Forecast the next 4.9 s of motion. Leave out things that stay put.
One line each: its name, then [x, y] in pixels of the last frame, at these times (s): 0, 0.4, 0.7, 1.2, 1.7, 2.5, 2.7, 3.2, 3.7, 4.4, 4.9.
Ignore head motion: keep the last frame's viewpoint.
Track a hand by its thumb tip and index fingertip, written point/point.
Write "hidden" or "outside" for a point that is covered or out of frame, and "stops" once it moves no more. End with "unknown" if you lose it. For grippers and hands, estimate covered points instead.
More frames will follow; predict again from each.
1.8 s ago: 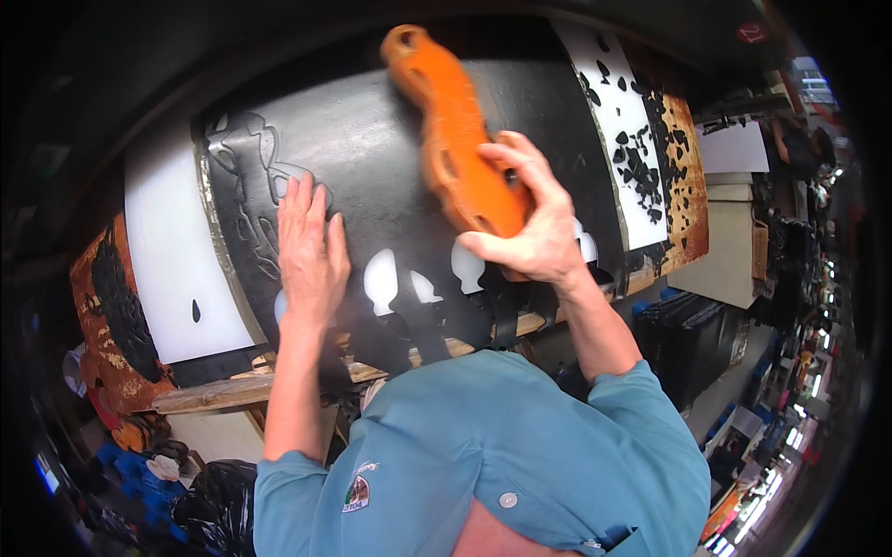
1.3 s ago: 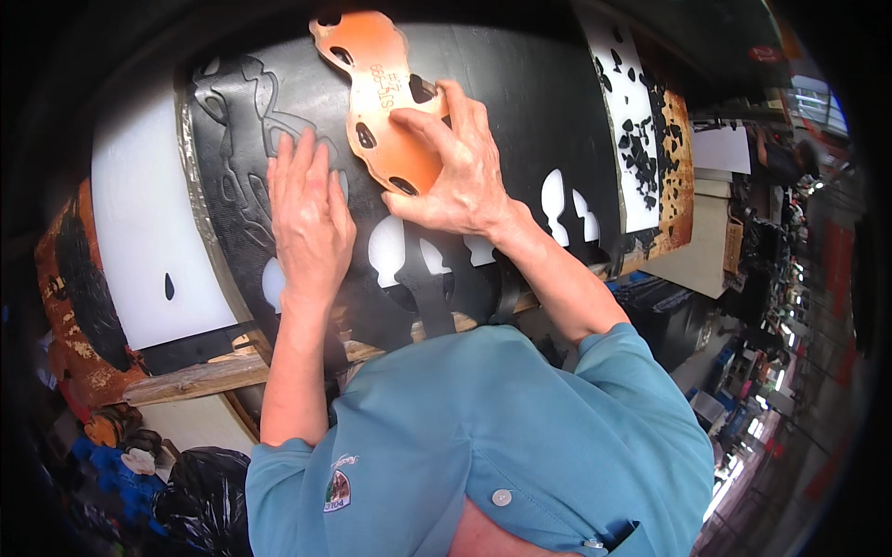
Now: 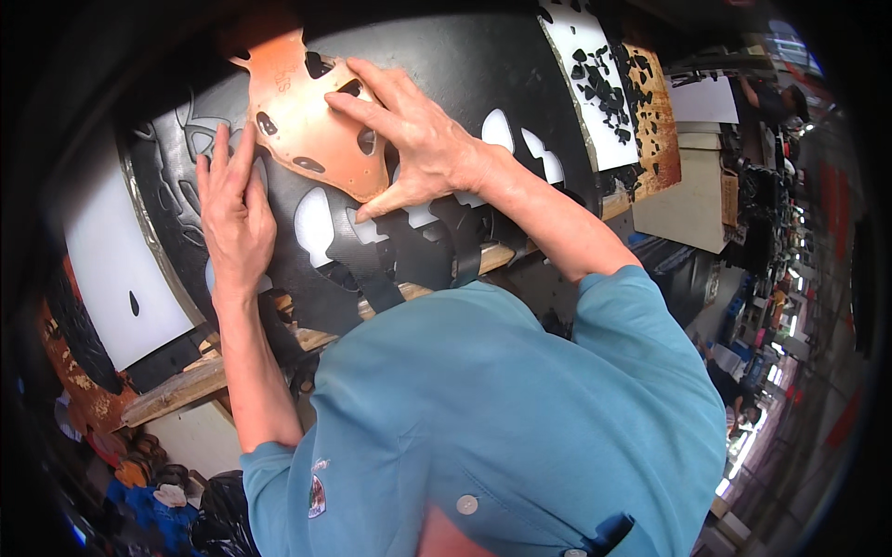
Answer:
orange cutting die: [307, 111] [303, 125] [303, 125] hidden hidden [292, 100] [293, 86] [339, 61] [383, 47] [548, 74] [405, 54]
large black leather sheet: [362, 195] [360, 157] [366, 166] [379, 188] [378, 192] [384, 154] stops
white cutting board: [355, 188] [361, 162] [373, 169] [379, 190] [364, 185] [360, 150] stops
black cut-out shoe upper: hidden hidden hidden hidden hidden hidden hidden hidden [291, 92] [306, 62] [306, 62]
left hand: [250, 170]/[253, 122] [340, 282]/[339, 285] [339, 278]/[334, 280] [340, 270]/[330, 278] [338, 267]/[324, 271] [283, 225]/[276, 203] [260, 157]/[248, 111] [369, 127]/[341, 111] [299, 191]/[307, 214] [501, 241]/[506, 182] [317, 130]/[310, 94]
right hand: [363, 208]/[331, 98] [412, 171]/[425, 130] [626, 57]/[599, 68] [516, 185]/[524, 189] [519, 184]/[526, 191] [326, 188]/[331, 92] [310, 176]/[307, 82] [362, 100]/[350, 41] [425, 49]/[382, 23] [576, 105]/[550, 44] [426, 133]/[433, 52]

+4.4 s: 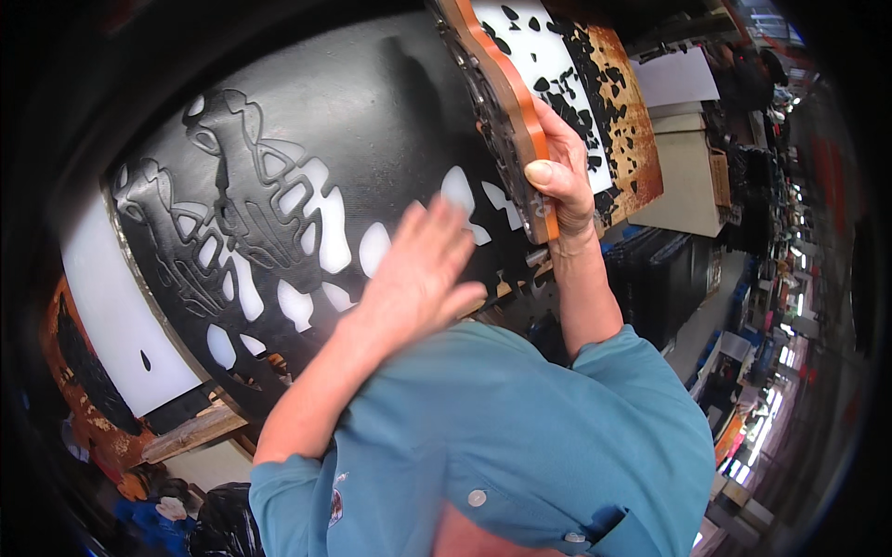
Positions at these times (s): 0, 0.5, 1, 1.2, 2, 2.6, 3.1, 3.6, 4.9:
orange cutting die: [505, 111] [362, 103] [354, 107] [360, 109] [350, 121] [350, 135] [356, 147] hidden [356, 133]
large black leather sheet: [355, 188] [355, 188] [355, 188] [355, 188] [355, 188] [355, 188] [360, 224] [383, 247] [391, 233]
white cutting board: [341, 188] [341, 188] [341, 188] [341, 188] [341, 188] [341, 188] [341, 203] [358, 231] [375, 211]
left hand: [467, 289]/[467, 233] [282, 202]/[269, 168] [289, 198]/[274, 172] [290, 199]/[273, 172] [282, 203]/[270, 173] [295, 234]/[286, 197] [364, 316]/[361, 321] [345, 299]/[337, 306] [354, 308]/[349, 328]
right hand: [521, 165]/[499, 85] [381, 199]/[379, 111] [376, 193]/[363, 120] [380, 192]/[364, 119] [371, 201]/[363, 112] [412, 223]/[425, 120] [423, 207]/[436, 116] [574, 124]/[573, 118] [518, 169]/[509, 141]

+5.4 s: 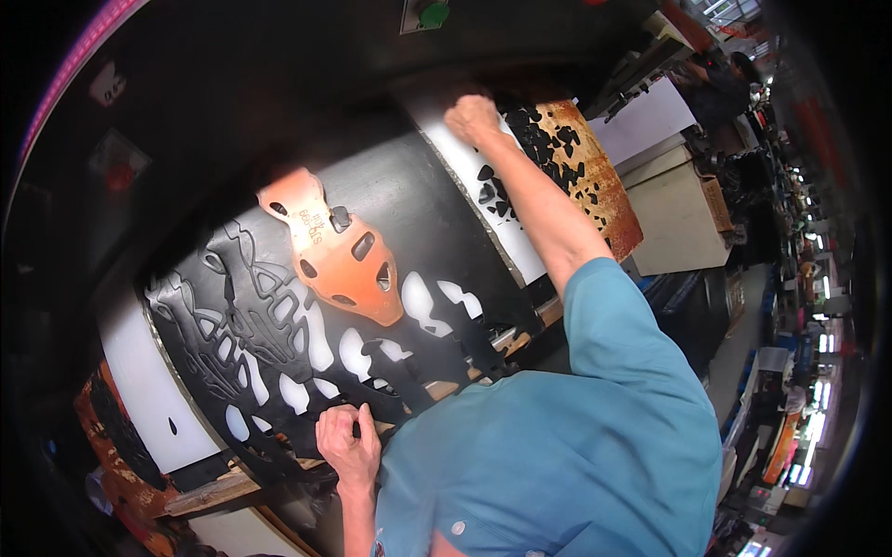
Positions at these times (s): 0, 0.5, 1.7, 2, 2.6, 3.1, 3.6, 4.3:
orange cutting die: [334, 251] [334, 251] [357, 211] [363, 204] [419, 188] [399, 190] [410, 204] [423, 220]
large black leather sheet: [334, 313] [334, 313] [334, 313] [334, 313] [334, 313] [334, 313] [334, 313] [374, 315]
white cutting board: [328, 285] [328, 285] [328, 285] [328, 285] [328, 285] [328, 285] [328, 285] [361, 300]
small black leather scraps: [499, 188] [541, 153] [547, 192] stops
left hand: [364, 407]/[358, 419] [289, 324]/[285, 311] [406, 261]/[395, 258] [349, 311]/[357, 332] [331, 312]/[335, 328] [324, 291]/[320, 300] [344, 375]/[350, 381] [397, 372]/[395, 389]
right hand: [445, 108]/[455, 112] [474, 147]/[476, 129] [373, 240]/[356, 191] [383, 229]/[360, 189] [437, 241]/[423, 170] [430, 257]/[411, 196] [446, 277]/[452, 201] [453, 265]/[459, 208]

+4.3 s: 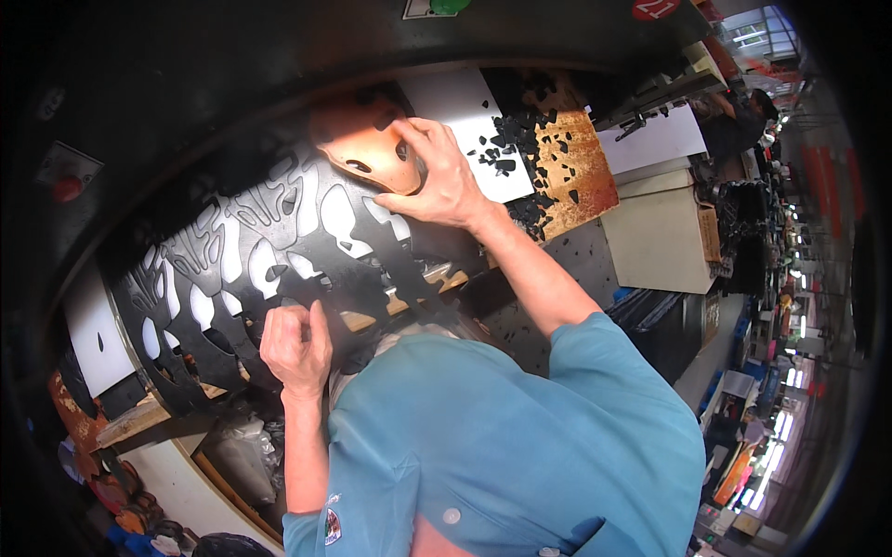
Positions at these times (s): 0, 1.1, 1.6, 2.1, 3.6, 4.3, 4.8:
orange cutting die: [365, 139] hidden [380, 155] [344, 112] [546, 55] [473, 100] [458, 110]
large black leather sheet: [300, 237] [317, 268] [289, 238] [276, 219] stops
white cutting board: [293, 223] [290, 225] [279, 204] [277, 227] stops
left hand: [313, 302]/[306, 319] [305, 283]/[293, 309] [313, 295]/[301, 320] [315, 291]/[296, 308] [337, 161]/[337, 145] [148, 313]/[131, 312] [141, 329]/[148, 320]
right hand: [389, 189]/[402, 126] [463, 213]/[465, 209] [476, 223]/[478, 220] [346, 176]/[369, 96] [618, 63]/[507, 26] [470, 165]/[496, 101] [180, 312]/[151, 269]

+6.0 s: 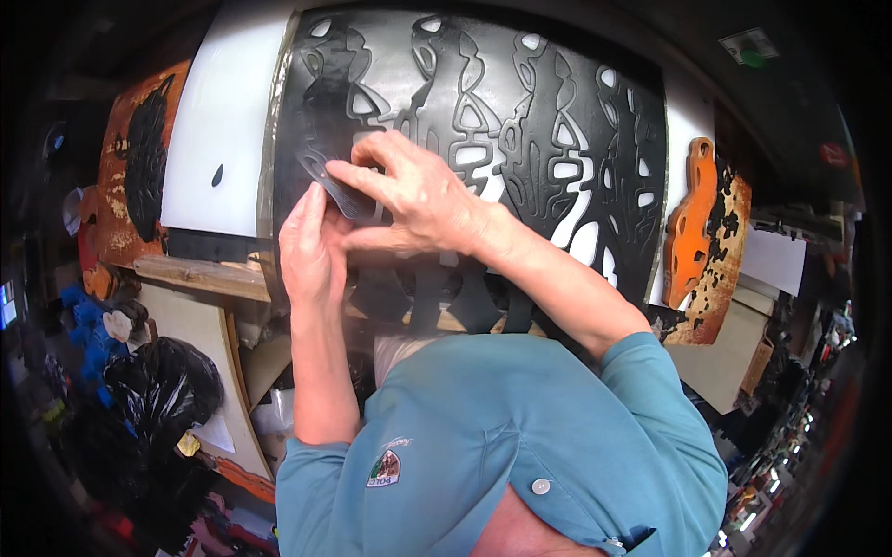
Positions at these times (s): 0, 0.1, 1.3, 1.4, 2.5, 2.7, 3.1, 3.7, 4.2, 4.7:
large black leather sheet: [467, 160] [468, 156] [418, 185] [420, 184] [466, 125] [475, 177] [453, 153] [448, 163] [448, 157] [468, 177]
black cut-out shoe upper: [332, 146] [331, 139] [484, 45] [517, 32] [388, 121] [368, 98] [354, 82] [342, 100] [366, 147] [540, 29]
left hand: [314, 187]/[330, 172] [312, 185]/[331, 166] [287, 184]/[289, 180] [281, 185]/[283, 182] [336, 2]/[342, 23] [338, 25]/[342, 25] [325, 42]/[329, 40] [321, 51]/[319, 49] [331, 44]/[328, 45] [315, 57]/[300, 47]
right hand: [354, 217]/[342, 163] [352, 208]/[343, 166] [593, 37]/[568, 39] [625, 36]/[604, 33] [439, 171]/[439, 173] [391, 82]/[406, 53] [360, 56]/[369, 16] [357, 60]/[377, 41] [359, 93]/[374, 97] outside

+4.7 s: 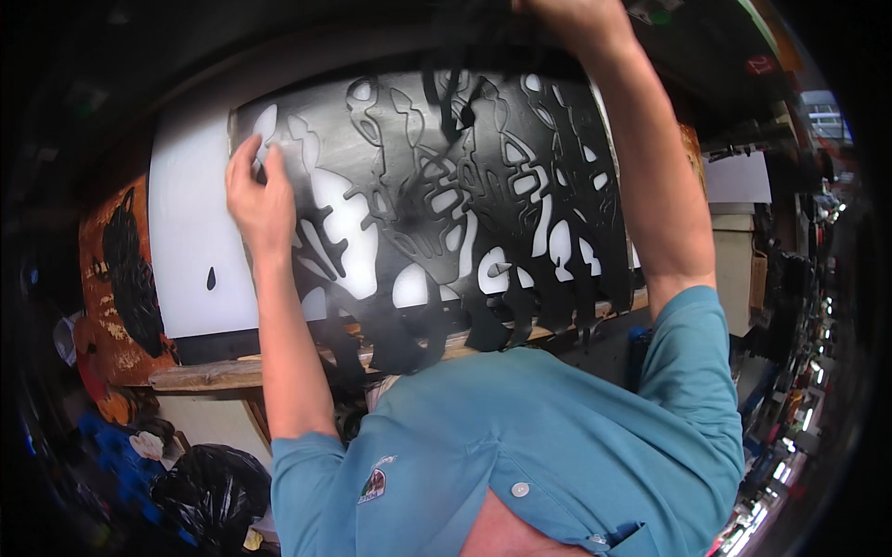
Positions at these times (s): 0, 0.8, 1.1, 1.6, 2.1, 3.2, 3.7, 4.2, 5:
large black leather sheet: [439, 209] [439, 209] [439, 209] [439, 209] [439, 209] [454, 219] [485, 204] stops
black cut-out shoe upper: [467, 63] [404, 127] [397, 139] [401, 177] [404, 163] [570, 89] [624, 136] [555, 181] [531, 183]
black cut-out shoe upper: [415, 188] [415, 188] [415, 188] [419, 202] [412, 182] [569, 90] [624, 137] [561, 182] [540, 183]
black cut-out shoe upper: [502, 174] [502, 174] [502, 174] [502, 174] [502, 174] [502, 174] [502, 174] [481, 193] [494, 184]
left hand: [270, 144]/[252, 137] [369, 240]/[355, 224] [362, 238]/[361, 223] [370, 232]/[370, 210] [451, 228]/[423, 227] [237, 230]/[247, 242] [247, 240]/[252, 236] [478, 218]/[475, 231] [503, 234]/[481, 201]
right hand: outside [448, 74]/[452, 69] [444, 175]/[414, 160] [440, 267]/[430, 229] [450, 198]/[432, 199] [648, 88]/[640, 86] [627, 139]/[629, 127] [536, 236]/[539, 214] [531, 235]/[515, 211]

